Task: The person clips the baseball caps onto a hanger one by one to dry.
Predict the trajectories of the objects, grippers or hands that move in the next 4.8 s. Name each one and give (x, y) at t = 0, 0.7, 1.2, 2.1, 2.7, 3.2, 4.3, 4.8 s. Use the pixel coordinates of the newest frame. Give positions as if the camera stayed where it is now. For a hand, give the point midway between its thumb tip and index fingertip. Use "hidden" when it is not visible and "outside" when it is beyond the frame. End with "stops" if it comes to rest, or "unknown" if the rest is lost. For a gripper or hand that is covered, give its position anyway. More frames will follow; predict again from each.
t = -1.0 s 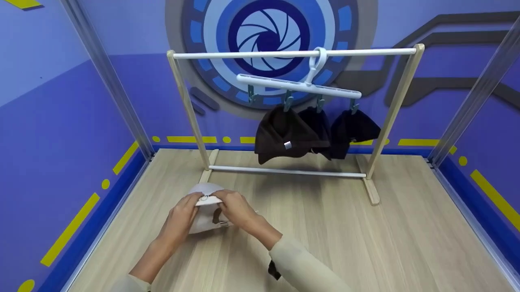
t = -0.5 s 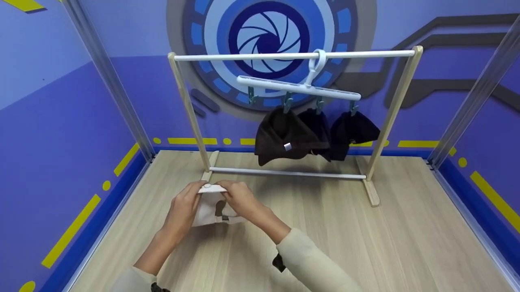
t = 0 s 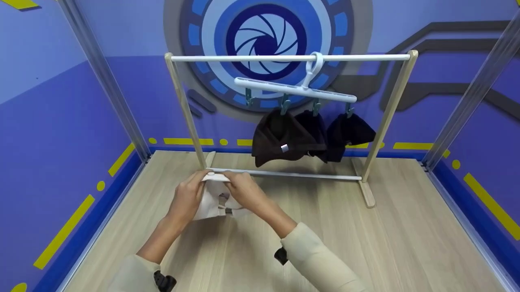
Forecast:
white baseball cap: (214, 198) (224, 188) (229, 181) (233, 162) (233, 153) stops
left hand: (213, 178) (223, 165) (226, 160) (238, 138) (237, 125) (241, 123) (244, 122) (245, 120)
right hand: (224, 182) (231, 171) (237, 163) (242, 140) (261, 110) (254, 98) (252, 101) (252, 102)

